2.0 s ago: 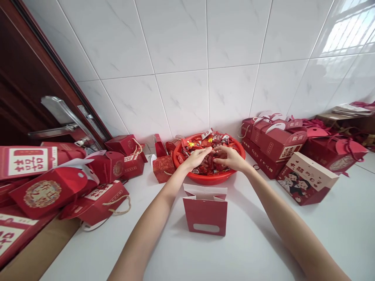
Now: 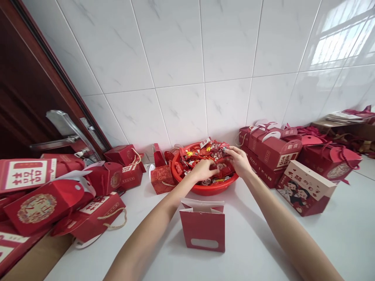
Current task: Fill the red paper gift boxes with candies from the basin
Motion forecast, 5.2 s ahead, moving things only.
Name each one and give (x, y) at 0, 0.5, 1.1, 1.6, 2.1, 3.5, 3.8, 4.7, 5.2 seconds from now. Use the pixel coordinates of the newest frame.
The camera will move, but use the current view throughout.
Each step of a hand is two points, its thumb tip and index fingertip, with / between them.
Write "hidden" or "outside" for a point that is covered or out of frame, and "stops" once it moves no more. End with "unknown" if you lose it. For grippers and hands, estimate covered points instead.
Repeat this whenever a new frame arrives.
handful of wrapped candies: (227, 151) (226, 150) (226, 150) (227, 150) (222, 152) (204, 197) (202, 194) (206, 196) (206, 214)
left hand: (219, 169)/(215, 169) (223, 181)/(222, 181) (218, 183)/(226, 178) (216, 180)/(215, 174) (208, 163)/(211, 164) (203, 214)/(209, 199) (202, 214)/(209, 197) (202, 216)/(206, 200) (202, 214)/(207, 192)
right hand: (223, 150)/(226, 150) (223, 149)/(225, 150) (223, 149)/(226, 149) (225, 147)/(227, 148) (219, 152)/(220, 151) (209, 208)/(200, 198) (207, 205)/(198, 197) (206, 207)/(201, 200) (209, 199)/(205, 194)

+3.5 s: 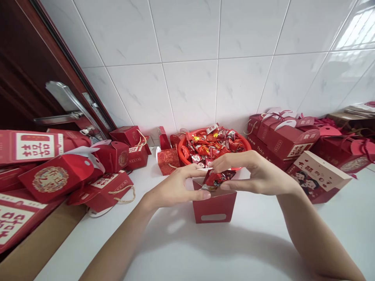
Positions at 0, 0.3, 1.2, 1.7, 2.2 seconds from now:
handful of wrapped candies: (218, 179) (216, 176) (220, 178) (217, 195) (214, 209)
left hand: (213, 195)/(219, 181) (212, 195)/(218, 180) (212, 197)/(215, 183) (212, 195)/(216, 175) (202, 180)/(210, 163)
right hand: (224, 189)/(214, 179) (221, 186)/(211, 178) (220, 188)/(214, 182) (221, 182)/(217, 176) (226, 176)/(224, 170)

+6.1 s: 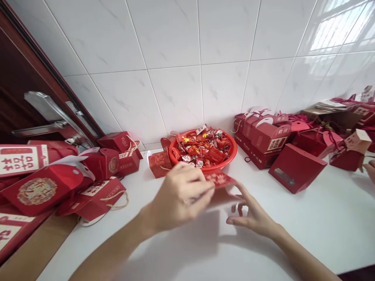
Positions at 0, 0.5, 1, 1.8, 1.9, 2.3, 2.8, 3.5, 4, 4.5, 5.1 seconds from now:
red floral gift box with gold characters: (217, 190) (212, 194) (203, 188) stops
handful of wrapped candies: hidden hidden hidden (212, 151) (213, 150) (211, 136) (208, 141) (219, 135) (222, 135) (223, 134) (226, 131)
left hand: (210, 185)/(211, 195) (213, 180)/(209, 191) (198, 157)/(201, 162) (208, 169)/(212, 166) (208, 170)/(213, 166) (207, 169)/(215, 168) (206, 147)/(205, 141) (200, 146)/(200, 133) unknown
right hand: (227, 216)/(229, 177) (213, 203)/(211, 177) (225, 173)/(218, 166) (213, 158)/(209, 148) (213, 156)/(209, 148) (206, 136)/(211, 128) (208, 138)/(207, 139) (215, 131)/(215, 134) (221, 129)/(224, 134) (222, 129)/(227, 135) (222, 130)/(225, 132)

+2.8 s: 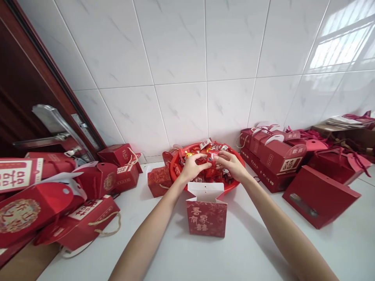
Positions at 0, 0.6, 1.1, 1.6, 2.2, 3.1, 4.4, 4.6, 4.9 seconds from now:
handful of wrapped candies: (213, 158) (225, 152) (229, 153) (230, 152) (233, 149) (225, 152) (233, 151) (231, 152) (228, 152)
left hand: (211, 164)/(210, 157) (205, 163)/(205, 148) unknown
right hand: (214, 156)/(213, 157) (222, 149)/(221, 151) (228, 146)/(231, 151) (229, 147)/(234, 152) (229, 148)/(232, 149) (219, 153)/(220, 153) (228, 148)/(229, 149) (225, 150)/(226, 150) (220, 153)/(221, 150)

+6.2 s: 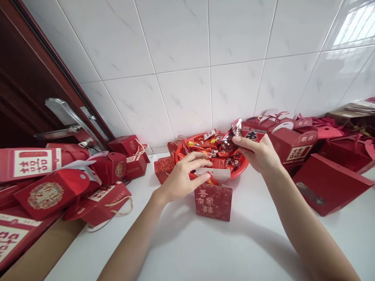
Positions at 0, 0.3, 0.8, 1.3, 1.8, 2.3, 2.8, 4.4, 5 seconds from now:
red floral gift box with gold characters: (213, 201) (213, 201) (214, 200) (214, 201) (214, 201) (212, 192) (219, 193) (304, 186) (304, 186)
red gift box with gold emblem and cord handle: (55, 192) (55, 192) (55, 192) (55, 192) (55, 192) (55, 192) (55, 192) (55, 192) (127, 200)
handful of wrapped candies: (238, 136) (231, 152) (220, 164) (220, 160) hidden hidden hidden hidden hidden
left hand: (208, 173)/(212, 169) (204, 181)/(209, 178) (205, 188)/(209, 176) (205, 190)/(209, 174) (205, 190)/(209, 174) (205, 180)/(207, 162) (200, 175)/(202, 175) (189, 167)/(193, 168) unknown
right hand: (232, 137)/(236, 137) (217, 158)/(224, 156) (210, 167)/(213, 173) (207, 159)/(215, 161) (207, 161)/(212, 164) (223, 162)/(222, 157) (218, 167)/(227, 175) (319, 181)/(335, 196) (271, 205)/(268, 206)

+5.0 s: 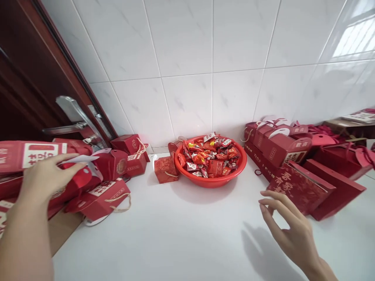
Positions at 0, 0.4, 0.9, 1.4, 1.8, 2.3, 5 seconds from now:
red gift box with gold emblem and cord handle: (129, 198) (167, 204) (215, 213) (212, 216) (209, 213) (209, 220) (212, 212)
right hand: (265, 206)/(262, 208) (255, 208)/(252, 209) (224, 207)/(216, 200) (221, 195)/(217, 198) (229, 193)/(226, 201) (215, 208)/(217, 199) (233, 221)/(231, 195)

